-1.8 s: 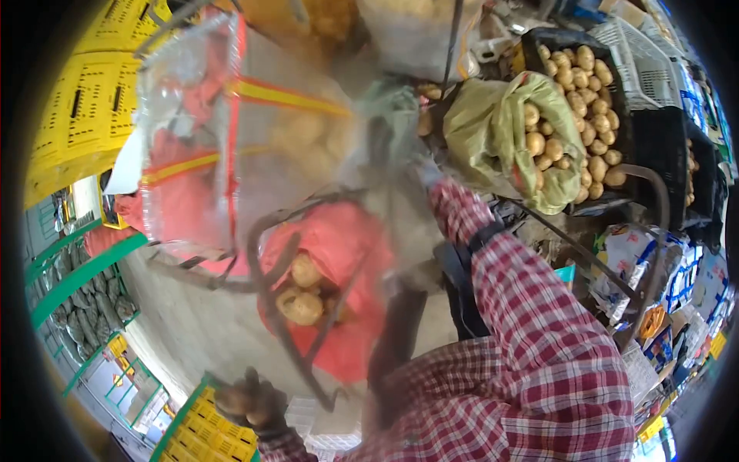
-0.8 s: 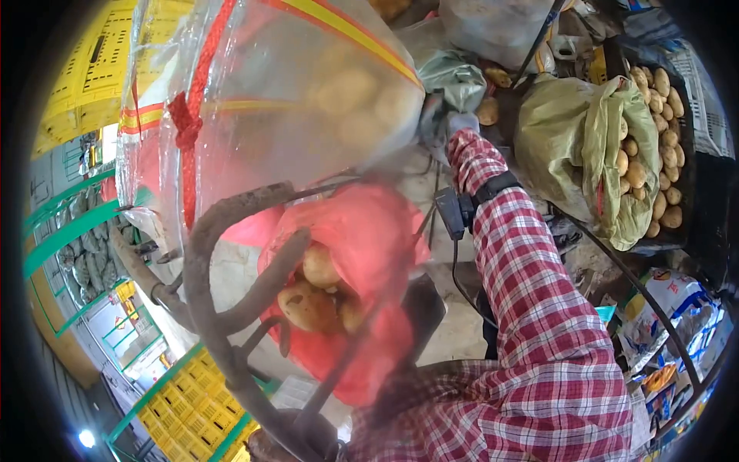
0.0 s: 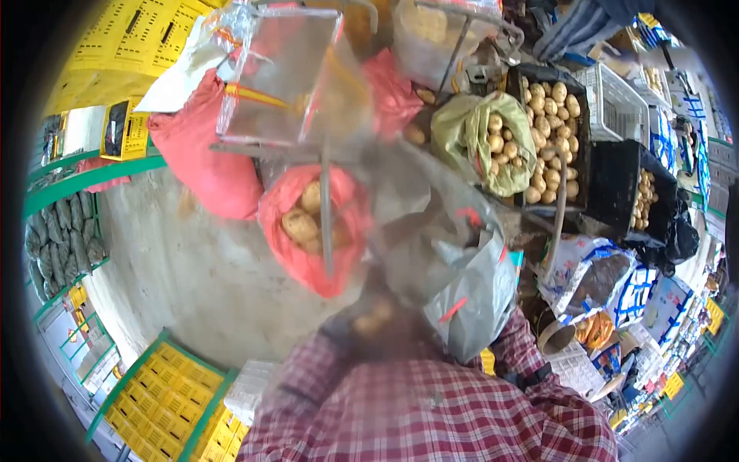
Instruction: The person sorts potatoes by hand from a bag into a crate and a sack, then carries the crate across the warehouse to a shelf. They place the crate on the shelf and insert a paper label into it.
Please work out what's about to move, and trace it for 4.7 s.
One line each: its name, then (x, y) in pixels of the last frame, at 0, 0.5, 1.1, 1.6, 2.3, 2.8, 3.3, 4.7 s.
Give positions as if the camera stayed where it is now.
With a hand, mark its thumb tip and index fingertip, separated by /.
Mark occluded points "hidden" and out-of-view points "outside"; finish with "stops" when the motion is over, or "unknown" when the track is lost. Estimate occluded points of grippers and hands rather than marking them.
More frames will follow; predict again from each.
grey-green woven sack: (468, 283) (455, 270) (459, 228) (439, 237) (436, 243) (437, 225) (460, 245) (432, 204)
handful of potatoes: (373, 316) (395, 311) (448, 331) (432, 314) (401, 273) (462, 294) hidden hidden
left hand: (374, 313)/(390, 301) (384, 290)/(412, 295) (448, 332)/(463, 314) (431, 297)/(445, 297) (401, 265)/(412, 255) (462, 293)/(466, 262) (464, 267)/(486, 232) (529, 164)/(525, 161)
right hand: (485, 267)/(471, 255) (478, 289)/(475, 268) (479, 263)/(466, 258) (464, 304)/(464, 284) (515, 263)/(507, 258) (503, 255)/(486, 255) (512, 291)/(501, 273) (505, 291)/(514, 283)

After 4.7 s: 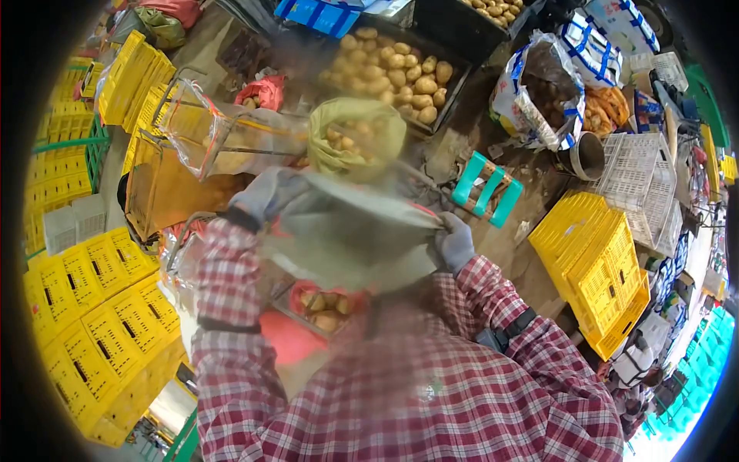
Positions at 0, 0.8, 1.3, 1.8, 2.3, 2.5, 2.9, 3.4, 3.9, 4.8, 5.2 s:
grey-green woven sack: (356, 231) (381, 210) (384, 220) (380, 225) (382, 227) (383, 229) (380, 227) (385, 220) (387, 220) (366, 219) (340, 239)
left hand: (305, 186)/(311, 180) (323, 139)/(336, 135) (355, 153)/(363, 152) (342, 158)/(352, 156) (353, 164)/(355, 162) (353, 169)/(360, 165) (345, 165)/(356, 162) (351, 163)/(359, 159) (349, 167)/(360, 156) (307, 244)/(309, 237) (291, 257)/(276, 257)
right hand: (435, 229)/(433, 216) (454, 208)/(450, 193) (455, 209)/(450, 200) (441, 221)/(437, 211) (449, 209)/(446, 203) (444, 213)/(442, 207) (434, 218)/(431, 209) (430, 214)/(426, 201) (442, 203)/(436, 177) (440, 186)/(433, 163) (293, 240)/(277, 243)

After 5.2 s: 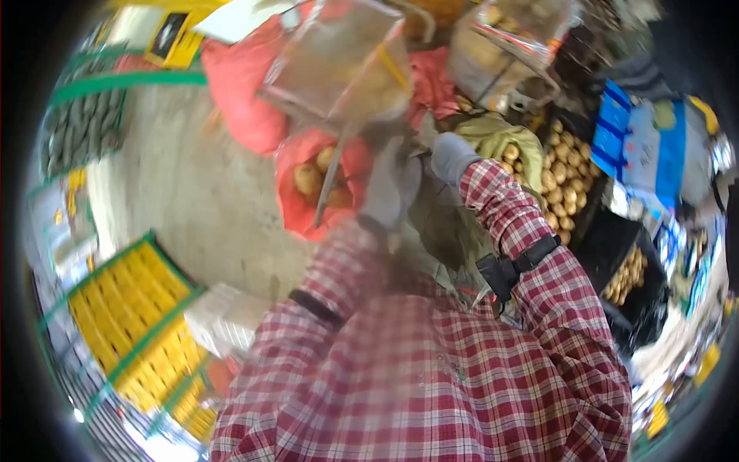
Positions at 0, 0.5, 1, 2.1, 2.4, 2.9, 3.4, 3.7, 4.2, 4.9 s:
grey-green woven sack: (445, 225) (405, 241) (415, 226) (417, 223) (415, 222) (421, 228) (420, 224) (401, 217) (426, 223) (449, 213)
left hand: (412, 168)/(405, 146) (338, 248)/(306, 235) (344, 236)/(343, 220) (358, 239)/(351, 215) (361, 232)/(356, 222) (362, 248)/(364, 220) (365, 243)/(366, 223) (357, 236)/(359, 226) (347, 234)/(352, 227) (349, 230)/(353, 227)
right hand: (426, 162)/(416, 138) (393, 150)/(361, 120) (381, 140)/(356, 136) (390, 140)/(378, 136) (393, 144)/(393, 139) (393, 150)/(383, 149) (398, 155)/(395, 145) (414, 183)/(413, 159) (370, 257)/(371, 242) (483, 349)/(490, 342)

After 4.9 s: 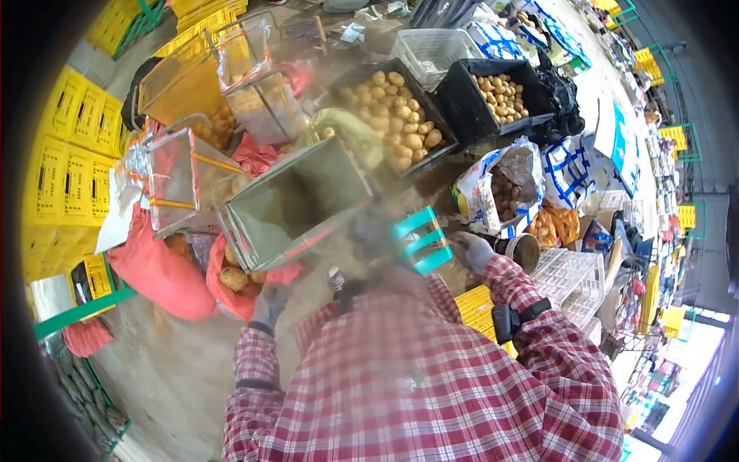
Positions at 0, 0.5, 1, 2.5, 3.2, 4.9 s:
left hand: (279, 289)/(282, 286) (359, 254)/(360, 258) (434, 195)/(429, 195) (387, 165)/(388, 167) (442, 212)/(440, 213) (389, 108)/(393, 109)
right hand: (449, 248)/(450, 239) (507, 296)/(504, 294) (513, 282)/(508, 284) (530, 112)/(529, 114) (481, 114)/(478, 113) (447, 159)/(446, 158)

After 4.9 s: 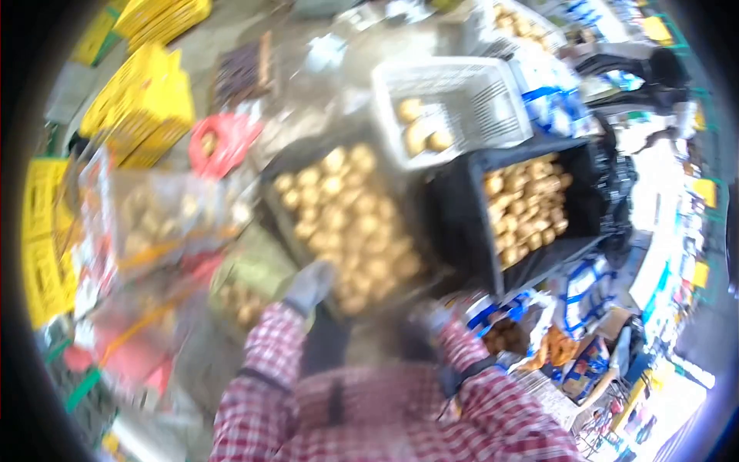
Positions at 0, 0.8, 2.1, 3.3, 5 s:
black lined crate of potatoes: (346, 228) (346, 228) (346, 228) (348, 229) (344, 267)
left hand: (318, 264)/(327, 261) (348, 166)/(329, 146) (241, 232)/(247, 242) (323, 188)/(319, 167) (184, 204)/(190, 182)
right hand: (413, 313)/(413, 308) (407, 291)/(419, 297) (509, 347)/(508, 341) (397, 304)/(403, 304) (488, 344)/(481, 337)

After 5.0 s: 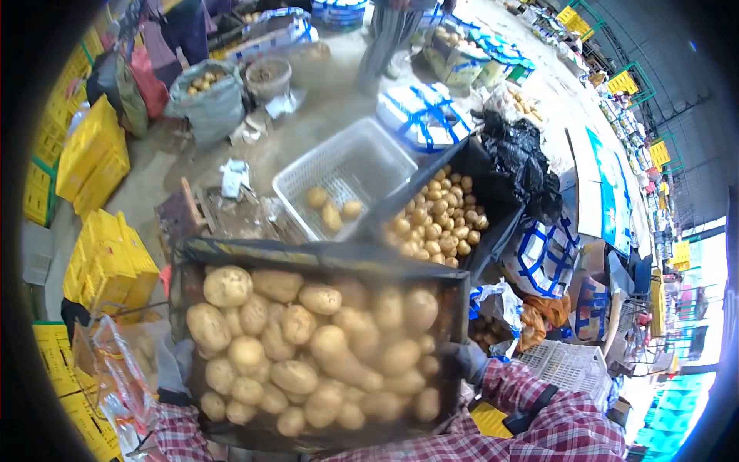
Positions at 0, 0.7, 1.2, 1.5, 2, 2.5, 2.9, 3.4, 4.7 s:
black lined crate of potatoes: (318, 346) (397, 412) (435, 428) (430, 451) outside outside outside outside hidden
left hand: (186, 342)/(184, 325) (238, 452)/(226, 438) outside outside outside outside (559, 456)/(559, 454) outside outside
right hand: (447, 348)/(439, 347) (537, 346)/(528, 332) (534, 328)/(522, 313) (506, 351)/(493, 337) (432, 456)/(414, 454) outside outside outside unknown

